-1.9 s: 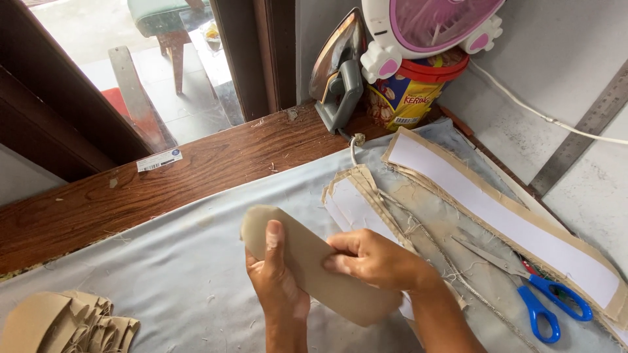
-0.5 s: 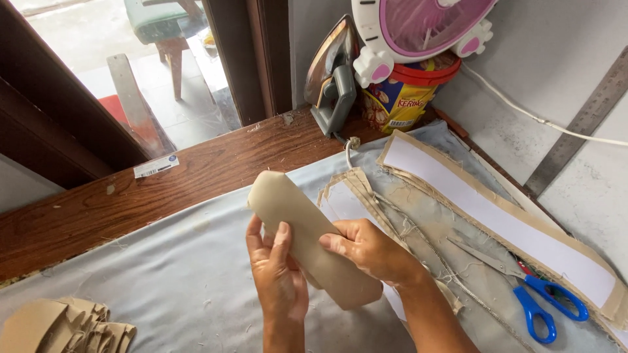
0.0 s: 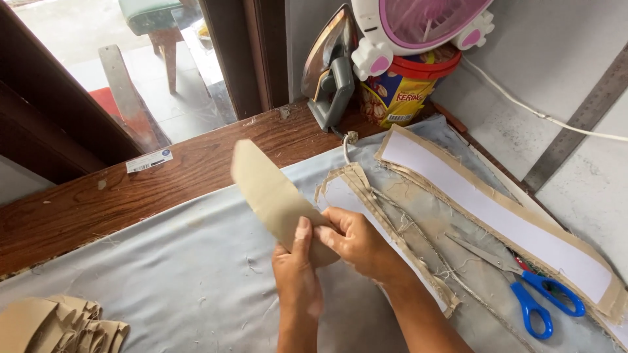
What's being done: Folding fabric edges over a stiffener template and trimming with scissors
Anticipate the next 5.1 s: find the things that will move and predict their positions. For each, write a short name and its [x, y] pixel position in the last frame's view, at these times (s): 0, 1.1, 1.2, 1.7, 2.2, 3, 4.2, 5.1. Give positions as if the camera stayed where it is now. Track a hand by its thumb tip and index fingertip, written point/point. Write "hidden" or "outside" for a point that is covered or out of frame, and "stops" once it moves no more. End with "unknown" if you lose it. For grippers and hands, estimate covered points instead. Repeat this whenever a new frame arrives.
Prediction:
beige fabric cuff piece: [283, 206] [299, 216] [309, 204] [307, 209] [254, 224] [287, 238] [275, 306] outside
beige fabric cuff piece: [378, 224] [378, 224] [378, 224] [378, 224] [378, 224] [378, 224] [378, 224] [371, 247]
left hand: [297, 222]/[303, 217] [319, 226]/[319, 215] [324, 229]/[316, 218] [340, 243]/[343, 225] [308, 225]/[299, 219] [277, 225]/[275, 214] outside outside
right hand: [314, 233]/[313, 240] [332, 205]/[329, 216] [341, 198]/[338, 210] [339, 199]/[340, 212] [327, 202]/[313, 206] [325, 221]/[328, 231] [341, 239]/[327, 239] [354, 224]/[366, 201]

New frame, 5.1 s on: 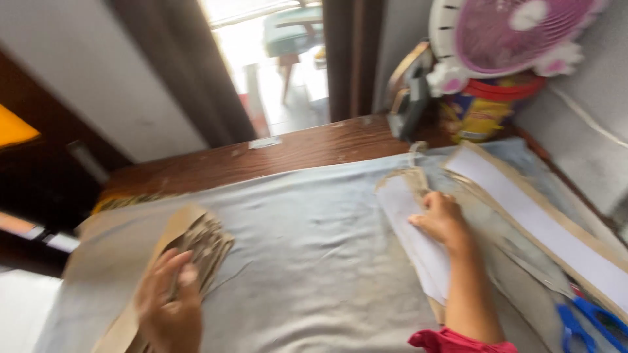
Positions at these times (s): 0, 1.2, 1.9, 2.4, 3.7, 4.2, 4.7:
beige fabric cuff piece: [420, 240] [362, 179] [298, 196] [324, 208] [343, 222] [355, 233] [348, 222]
left hand: [183, 269]/[186, 258] [336, 203]/[350, 195] [272, 193]/[270, 183] [309, 190]/[313, 181] [343, 209]/[342, 213] [339, 205]/[334, 209] [322, 204]/[325, 203]
right hand: [410, 220]/[426, 204] [385, 192]/[380, 185] [341, 255]/[360, 267] [351, 231]/[343, 236] [349, 203]/[346, 215] [347, 218]/[359, 215] [363, 218]/[357, 211]

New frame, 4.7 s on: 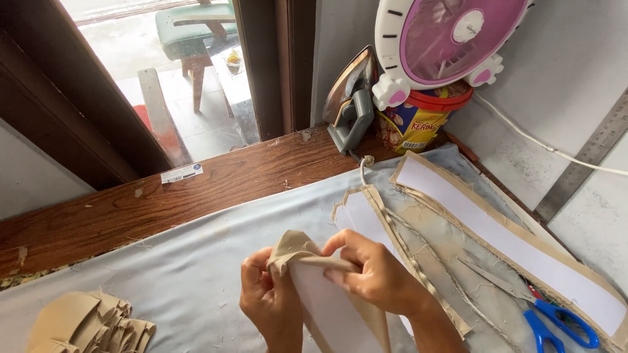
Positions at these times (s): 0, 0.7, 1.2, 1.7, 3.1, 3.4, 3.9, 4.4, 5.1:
beige fabric cuff piece: [329, 299] [317, 279] [344, 287] [343, 281] [369, 308] [368, 306] [368, 313] [347, 285] [355, 296]
left hand: [279, 261]/[282, 257] [299, 249]/[265, 225] [336, 265]/[325, 246] [326, 259]/[305, 231] [338, 262]/[359, 276] [353, 276]/[363, 256] [360, 289]/[370, 291] [325, 256]/[329, 234] [333, 255]/[331, 256]
right hand: [334, 270]/[324, 262] [345, 266]/[323, 256] [330, 247]/[337, 225] [349, 236]/[340, 234] [374, 237]/[378, 252] [379, 234]/[382, 247] [370, 242]/[373, 256] [360, 225]/[346, 222] [346, 245]/[341, 250]

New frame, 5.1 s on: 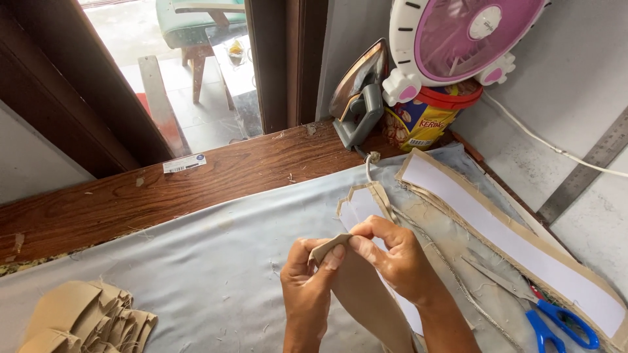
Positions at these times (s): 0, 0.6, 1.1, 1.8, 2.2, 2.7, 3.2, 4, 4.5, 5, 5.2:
beige fabric cuff piece: [361, 292] [351, 300] [278, 262] [251, 266] [297, 211] [297, 211] [286, 207] [313, 219] [324, 220] [313, 236] [301, 238]
left hand: [340, 250]/[338, 252] [315, 247]/[328, 241] [236, 245]/[245, 237] [215, 266]/[222, 246] [299, 240]/[292, 231] [300, 245]/[302, 233] [322, 242]/[313, 232] [333, 242]/[311, 222] [346, 254]/[352, 248] [334, 255]/[345, 245] [328, 244]/[331, 230]
right hand: [353, 241]/[348, 246] [336, 246]/[339, 262] [327, 269]/[333, 283] [323, 255]/[314, 249] [343, 226]/[334, 242] [341, 225]/[341, 244] [334, 232]/[313, 218] [335, 238]/[325, 247] [350, 226]/[342, 220] [340, 245]/[333, 242] [349, 218]/[330, 226]

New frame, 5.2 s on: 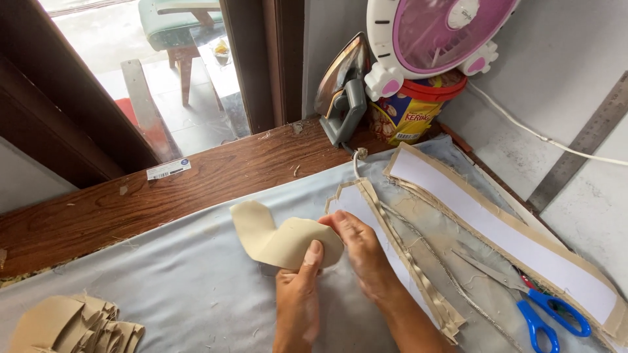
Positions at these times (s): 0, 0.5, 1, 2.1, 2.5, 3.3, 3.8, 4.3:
beige fabric cuff piece: [286, 241] [284, 236] [282, 247] outside outside outside outside outside
left hand: [316, 246]/[319, 231] [323, 241]/[332, 241] [258, 241]/[266, 230] [279, 243]/[284, 225] [335, 248]/[341, 236] outside outside outside
right hand: [337, 218]/[319, 226] [335, 224]/[330, 233] [356, 214]/[354, 218] [361, 247]/[377, 225] [363, 242]/[371, 212] [337, 232]/[336, 210] stops

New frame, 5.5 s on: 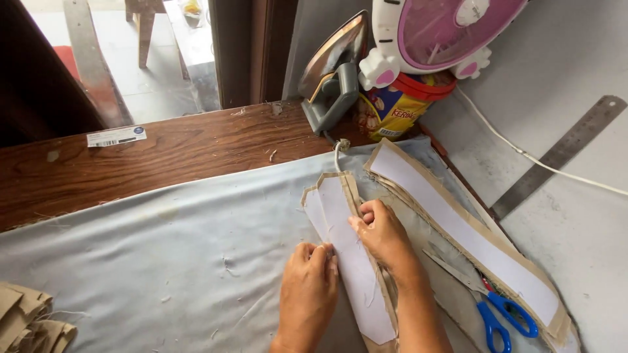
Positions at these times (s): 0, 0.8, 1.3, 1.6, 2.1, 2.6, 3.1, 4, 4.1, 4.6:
beige fabric piece with white stiffener: [358, 260] [358, 213] [280, 269] [301, 257] [314, 262] [311, 277] [328, 255] [250, 352] outside outside
left hand: [332, 261]/[332, 249] [370, 278]/[387, 280] [222, 226]/[233, 211] [288, 228]/[280, 216] [282, 228]/[288, 231] [294, 234]/[297, 245] [325, 257]/[319, 242] outside/[232, 326] outside outside
right hand: [350, 219]/[360, 214] [369, 199]/[369, 197] [329, 303]/[312, 292] [324, 234]/[313, 242] [317, 225]/[322, 225] [312, 220]/[316, 204] [356, 194]/[356, 193] outside/[533, 352] outside/[523, 340] [445, 351]/[438, 334]

